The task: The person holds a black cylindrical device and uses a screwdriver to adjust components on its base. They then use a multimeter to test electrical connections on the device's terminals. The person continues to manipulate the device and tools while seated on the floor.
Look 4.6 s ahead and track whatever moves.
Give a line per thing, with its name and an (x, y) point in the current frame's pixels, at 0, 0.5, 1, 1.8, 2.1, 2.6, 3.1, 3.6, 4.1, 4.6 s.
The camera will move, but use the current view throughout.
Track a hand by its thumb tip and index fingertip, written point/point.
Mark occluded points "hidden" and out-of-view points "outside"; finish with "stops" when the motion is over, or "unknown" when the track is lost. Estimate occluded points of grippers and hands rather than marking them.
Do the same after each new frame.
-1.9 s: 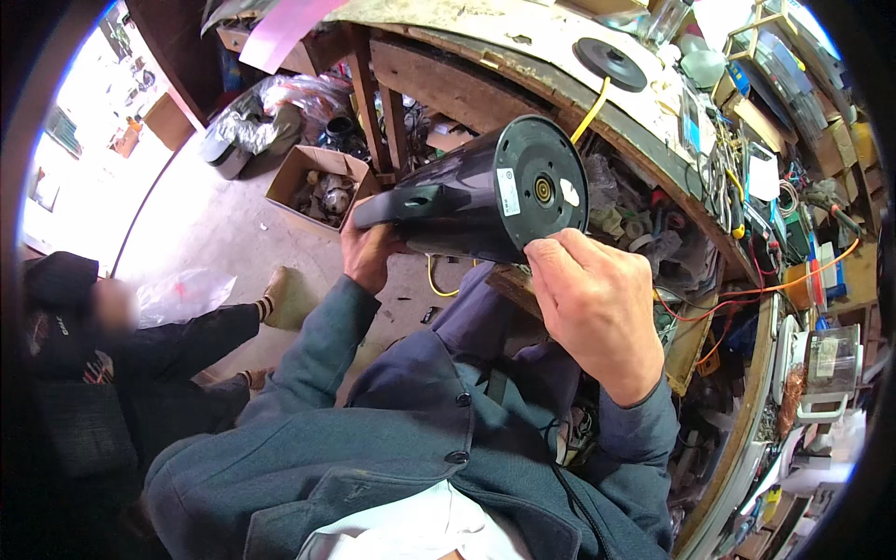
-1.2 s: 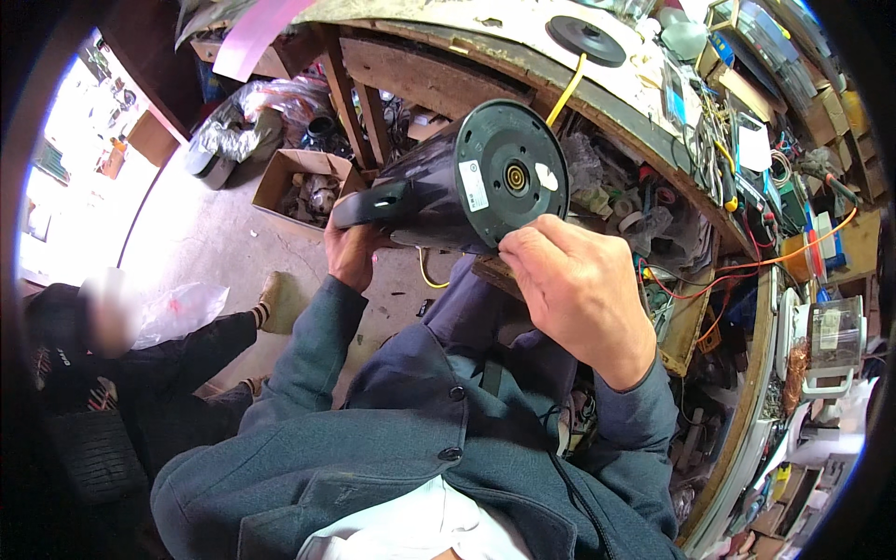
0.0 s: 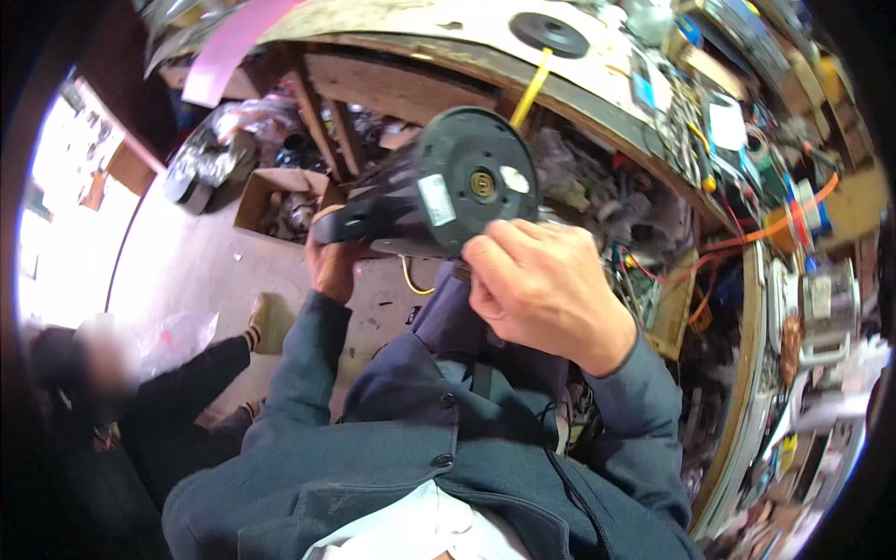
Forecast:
black electric kettle: (431, 192) (443, 184) (444, 186) (452, 188) (462, 186) (441, 182) (447, 183) (457, 201) (446, 180) (460, 179)
dark metal scissors: hidden hidden hidden hidden hidden hidden hidden (701, 129) (664, 100) (538, 134)
left hand: (345, 221)/(339, 206) (344, 218)/(329, 190) (405, 241)/(368, 200) (425, 239)/(428, 156) (407, 237)/(411, 156) (394, 230)/(376, 145) (385, 236)/(378, 153) (399, 236)/(405, 142) (410, 189)/(400, 135) (424, 194)/(404, 128)
right hand: (485, 272)/(487, 264) (480, 259)/(487, 250) (480, 262)/(491, 254) (503, 260)/(520, 246) (517, 246)/(534, 236) (665, 190)/(669, 194) (661, 119)/(666, 110) (695, 114)/(694, 113) (660, 123)/(653, 90) (581, 160)/(569, 115)

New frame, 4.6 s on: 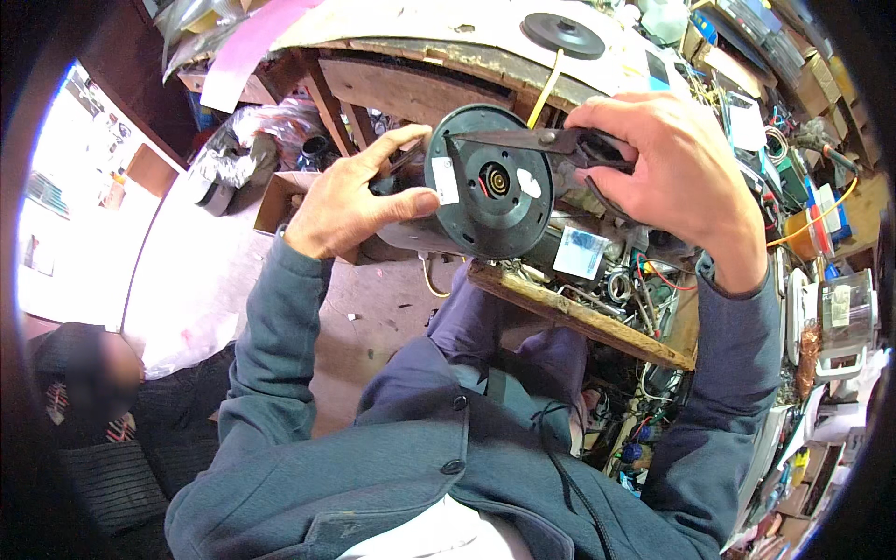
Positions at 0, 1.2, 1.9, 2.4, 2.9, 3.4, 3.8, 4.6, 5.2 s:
dark metal scissors: (549, 141) (530, 151) (702, 116) hidden hidden hidden hidden hidden hidden
left hand: (435, 203)/(417, 135) (436, 209)/(414, 130) (449, 215)/(420, 132) (449, 214)/(422, 127) (445, 209)/(422, 130) (438, 206)/(420, 129) (439, 208)/(418, 129) (437, 204)/(417, 134) (415, 242)/(394, 149)
right hand: (594, 167)/(580, 121) (563, 187)/(558, 141) (699, 132)/(703, 124) (476, 111)/(456, 99) (468, 111)/(468, 101) (466, 111)/(461, 102) (467, 113)/(462, 105) (467, 112)/(465, 106) (494, 179)/(501, 144)

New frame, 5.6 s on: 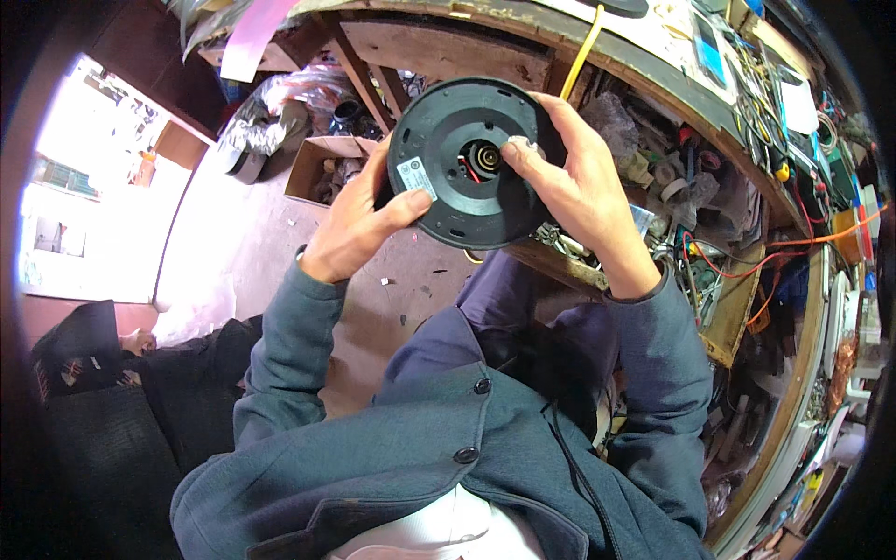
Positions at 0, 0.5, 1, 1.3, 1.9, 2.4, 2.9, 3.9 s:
black electric kettle: (470, 162) (453, 179) (456, 180) (452, 182) (460, 186) (464, 184) (462, 185) (418, 301)
left hand: (424, 200)/(409, 132) (425, 227)/(402, 153) (428, 230)/(397, 155) (427, 236)/(397, 163) (429, 266)/(393, 162) (405, 230)/(395, 162) (385, 155)/(419, 153) (359, 275)/(399, 273)
right hand: (510, 146)/(520, 103) (486, 210)/(484, 174) (490, 213)/(480, 177) (476, 218)/(477, 176) (477, 220)/(466, 183) (450, 260)/(472, 178) (459, 266)/(468, 184) (433, 362)/(423, 298)

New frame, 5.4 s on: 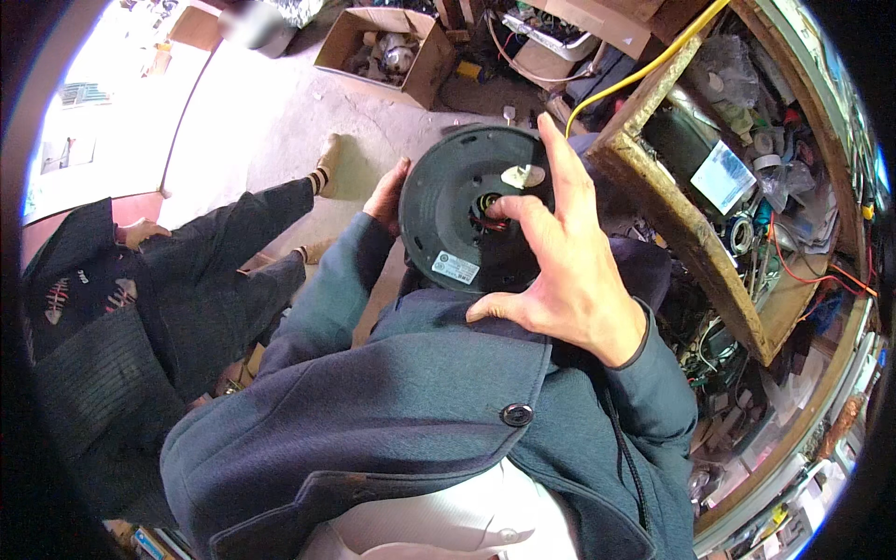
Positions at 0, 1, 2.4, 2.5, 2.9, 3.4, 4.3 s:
black electric kettle: (473, 210) (544, 37) (380, 38) (392, 29) (378, 31) (401, 12) (416, 1)
left hand: (406, 144)/(460, 148) (400, 22)/(476, 20) unknown
right hand: (488, 291)/(501, 206) (586, 192)/(617, 49) (502, 173)/(427, 58) (495, 171)/(426, 58) (502, 177)/(442, 53) unknown

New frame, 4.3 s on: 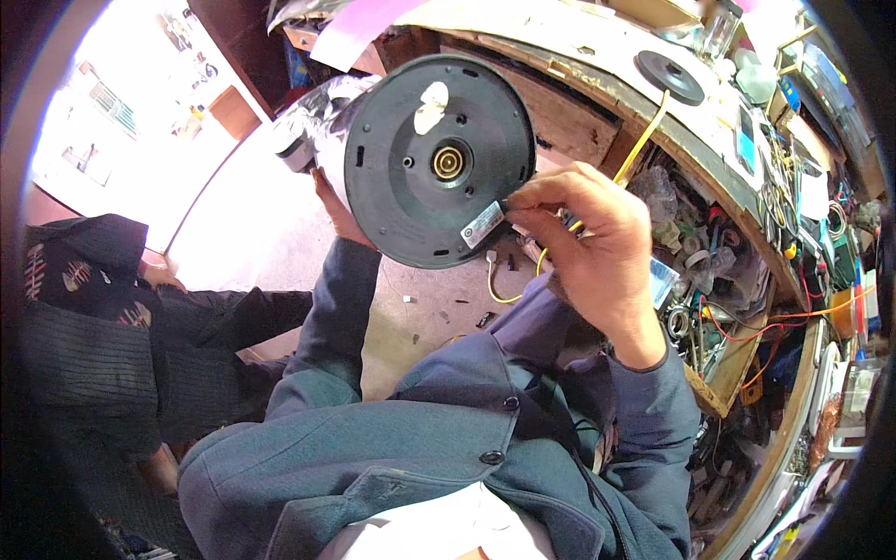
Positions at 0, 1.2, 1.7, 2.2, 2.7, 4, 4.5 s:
black electric kettle: (431, 160) (449, 161) (453, 168) (452, 167) (453, 163) (469, 151) (467, 156)
small silver screw: (505, 206) (495, 194) (503, 195) hidden hidden (520, 182) (520, 182)
left hand: (313, 173)/(357, 138) (326, 171)/(361, 142) (327, 172)/(363, 144) (325, 172)/(365, 145) (311, 174)/(353, 126) (349, 170)/(376, 144) (348, 175)/(375, 150)
right hand: (522, 212)/(526, 195) (512, 203)/(509, 186) (513, 210)/(514, 194) (521, 208)/(522, 192) (525, 200)/(527, 190) (704, 286)/(717, 284) (704, 296)/(718, 284)

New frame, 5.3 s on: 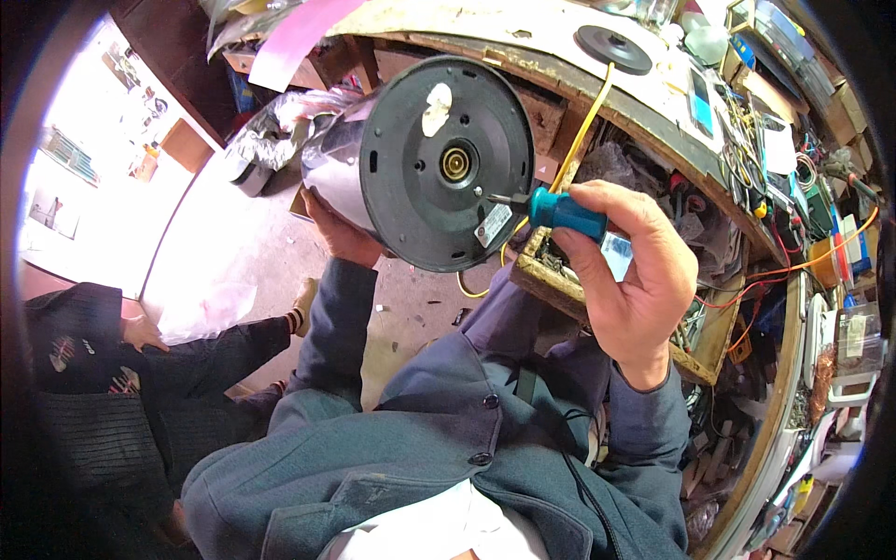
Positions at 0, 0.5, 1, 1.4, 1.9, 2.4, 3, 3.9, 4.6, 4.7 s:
black electric kettle: (427, 162) (431, 165) (432, 176) (431, 176) (430, 176) (438, 203) (437, 213) (432, 202) (427, 239) (434, 257)
stubby teal screwdriver: (554, 210) (554, 207) (546, 217) (539, 217) (540, 217) (554, 224) (534, 224) (513, 220) hidden hidden
small silver screw: (477, 192) (483, 194) (490, 206) (487, 209) (485, 207) hidden hidden (482, 227) hidden hidden
left hand: (301, 189)/(336, 155) (305, 193)/(339, 161) (303, 193)/(339, 162) (302, 196)/(337, 165) (300, 198)/(332, 167) (313, 203)/(345, 173) (326, 221)/(356, 196) (327, 228)/(357, 200) (341, 251)/(379, 225) (348, 256)/(386, 232)
right hand: (560, 230)/(583, 191) (557, 228)/(578, 188) (532, 230)/(550, 189) (528, 226)/(531, 177) (528, 229)/(528, 185) (541, 233)/(539, 192) (523, 230)/(522, 194) (500, 230)/(511, 199) (471, 266)/(454, 238) (465, 267)/(453, 233)

